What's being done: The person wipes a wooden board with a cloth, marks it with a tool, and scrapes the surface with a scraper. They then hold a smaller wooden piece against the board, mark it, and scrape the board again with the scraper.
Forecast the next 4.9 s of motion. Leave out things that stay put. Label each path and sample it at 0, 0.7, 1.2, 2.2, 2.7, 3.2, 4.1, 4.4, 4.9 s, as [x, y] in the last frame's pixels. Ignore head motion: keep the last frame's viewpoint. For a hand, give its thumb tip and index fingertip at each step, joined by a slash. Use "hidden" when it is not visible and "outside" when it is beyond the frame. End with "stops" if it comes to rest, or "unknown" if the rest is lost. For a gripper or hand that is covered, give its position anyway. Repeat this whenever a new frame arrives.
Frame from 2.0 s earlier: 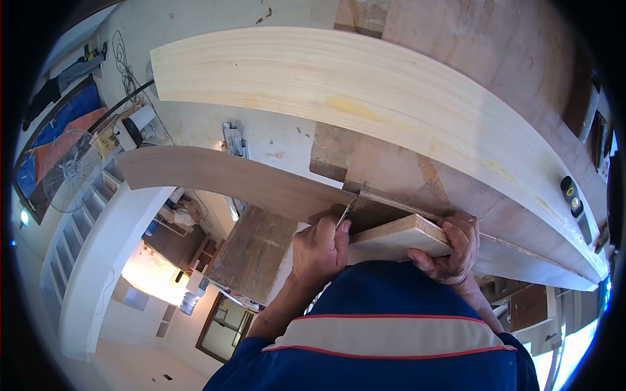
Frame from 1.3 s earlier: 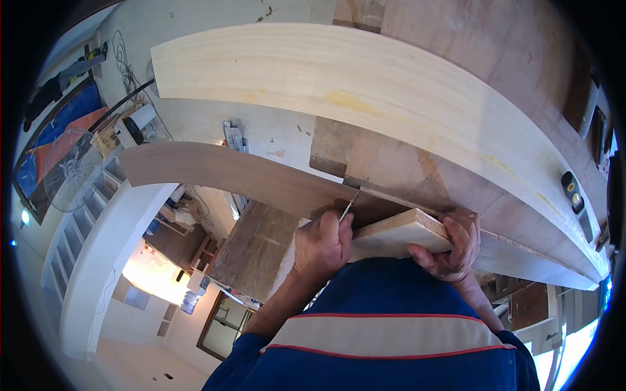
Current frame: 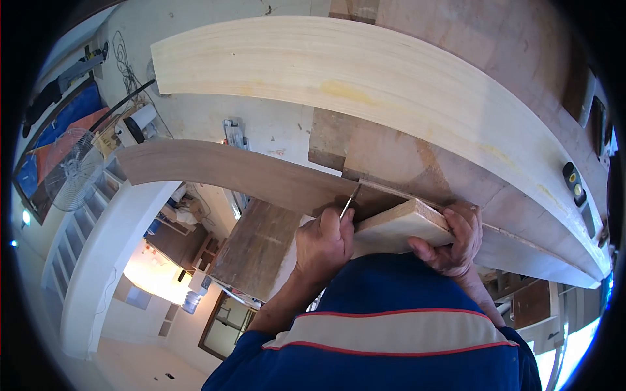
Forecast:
metal utility knife: [348, 203] [332, 230] [317, 261] [307, 260] [325, 229] [320, 251] [332, 228] [334, 233] [335, 236]
short pale wooden board: [399, 229] [393, 236] [371, 247] [410, 212] [408, 204] [410, 196] [410, 194] [410, 195] [408, 200]
left hand: [351, 214]/[340, 223] [335, 241]/[327, 243] [324, 270]/[328, 258] [313, 267]/[310, 260] [325, 235]/[320, 222] [326, 250]/[327, 243] [334, 233]/[331, 224] [334, 237]/[331, 227] [336, 242]/[337, 230]
right hand: [408, 241]/[447, 211] [411, 234]/[451, 209] [413, 228]/[441, 210] [445, 212]/[461, 186] [447, 212]/[477, 185] [455, 203]/[480, 176] [460, 200]/[483, 176] [457, 199]/[481, 173] [455, 209]/[476, 183]

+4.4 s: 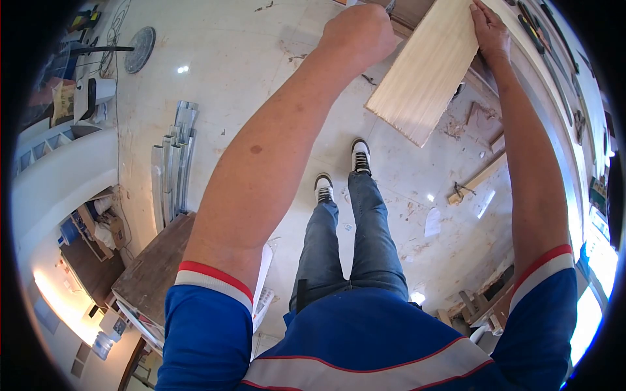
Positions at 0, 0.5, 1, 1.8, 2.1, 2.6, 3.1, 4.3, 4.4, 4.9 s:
metal utility knife: [389, 8] [394, 5] [351, 83] [346, 88] [390, 10] [387, 12] [390, 11] [389, 20] [391, 44] [372, 58]
short pale wooden board: [425, 72] [427, 72] [421, 72] [424, 74] [424, 74] [422, 78] [421, 76] [420, 66] [424, 64] [421, 45]
left hand: [382, 27]/[372, 30] [384, 35]/[378, 37] [388, 28]/[375, 42] [386, 25]/[374, 41] [387, 26]/[372, 38] [384, 24]/[372, 35] [388, 29]/[377, 41] [395, 34]/[378, 57] [404, 60]/[378, 75] [395, 83]/[366, 80]
right hand: [473, 7]/[477, 3] [476, 8]/[478, 6] [475, 9]/[477, 4] [475, 8]/[477, 4] [475, 9]/[477, 5] [475, 8]/[476, 2] [475, 7]/[476, 2] [471, 5]/outside [469, 6]/outside outside

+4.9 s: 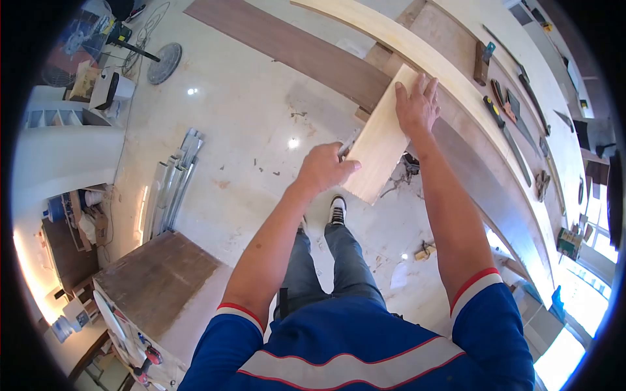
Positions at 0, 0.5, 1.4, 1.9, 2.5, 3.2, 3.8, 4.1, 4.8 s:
metal utility knife: [346, 147] [350, 145] [343, 141] [344, 141] [315, 133] [343, 144] [344, 145] [366, 87] hidden
left hand: [357, 166]/[340, 161] [354, 164]/[344, 159] [353, 161]/[345, 159] [352, 161]/[344, 159] [327, 144]/[321, 138] [352, 155]/[341, 146] [346, 153]/[338, 147] [354, 122]/[353, 96] [372, 108]/[376, 84]

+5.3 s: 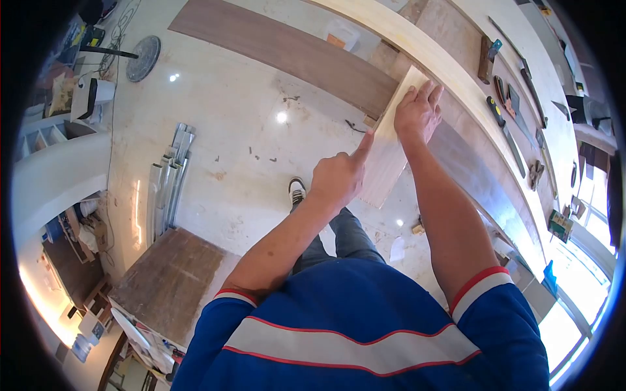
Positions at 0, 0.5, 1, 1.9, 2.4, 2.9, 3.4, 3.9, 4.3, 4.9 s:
left hand: [358, 167]/[365, 131] [380, 119]/[379, 87] [388, 116]/[390, 87] [373, 132]/[376, 99] [388, 115]/[389, 85] [364, 154]/[371, 120] [389, 109]/[389, 81] [389, 112]/[389, 83] [387, 114]/[390, 87] [377, 128]/[378, 97]

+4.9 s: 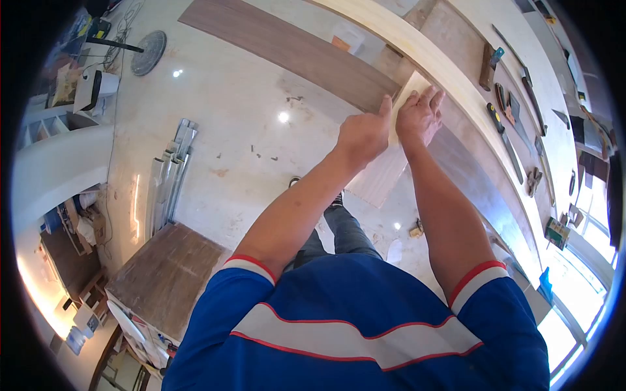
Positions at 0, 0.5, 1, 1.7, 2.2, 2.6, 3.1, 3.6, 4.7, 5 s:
left hand: [379, 130]/[382, 100] [370, 145]/[377, 116] [390, 115]/[389, 87] [366, 146]/[376, 115] [390, 119]/[392, 94] [371, 144]/[380, 113] [389, 118]/[390, 90] [391, 117]/[392, 93] [357, 159]/[362, 126] [376, 138]/[384, 108]

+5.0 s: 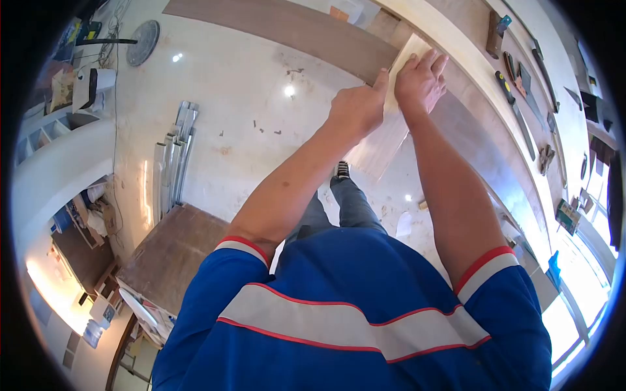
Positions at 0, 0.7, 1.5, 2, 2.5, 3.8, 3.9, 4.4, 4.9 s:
metal utility knife: hidden hidden hidden hidden [263, 49] [220, 159] [237, 181] [229, 208] [245, 179]
short pale wooden board: [389, 122] [390, 121] [385, 125] [387, 114] [385, 112] [389, 112] [388, 114] [413, 128] [438, 216]
thin brown veneer strip: [284, 24] [284, 24] [284, 24] [284, 24] [277, 19] [212, 142] [229, 166] [221, 194] [242, 155]
left hand: [372, 104]/[380, 73] [371, 102]/[379, 71] [386, 79]/[389, 51] [366, 93]/[372, 65] [248, 19]/[248, 22] [194, 144]/[197, 144] [213, 169]/[216, 169] [209, 197]/[211, 197] [223, 158]/[225, 156]
right hand: [414, 57]/[435, 52] [415, 58]/[436, 52] [413, 57]/[435, 52] [415, 56]/[435, 51] [414, 58]/[436, 52] [409, 55]/[437, 52] [400, 56]/[438, 52] [452, 90]/[486, 96] [484, 216]/[476, 211]

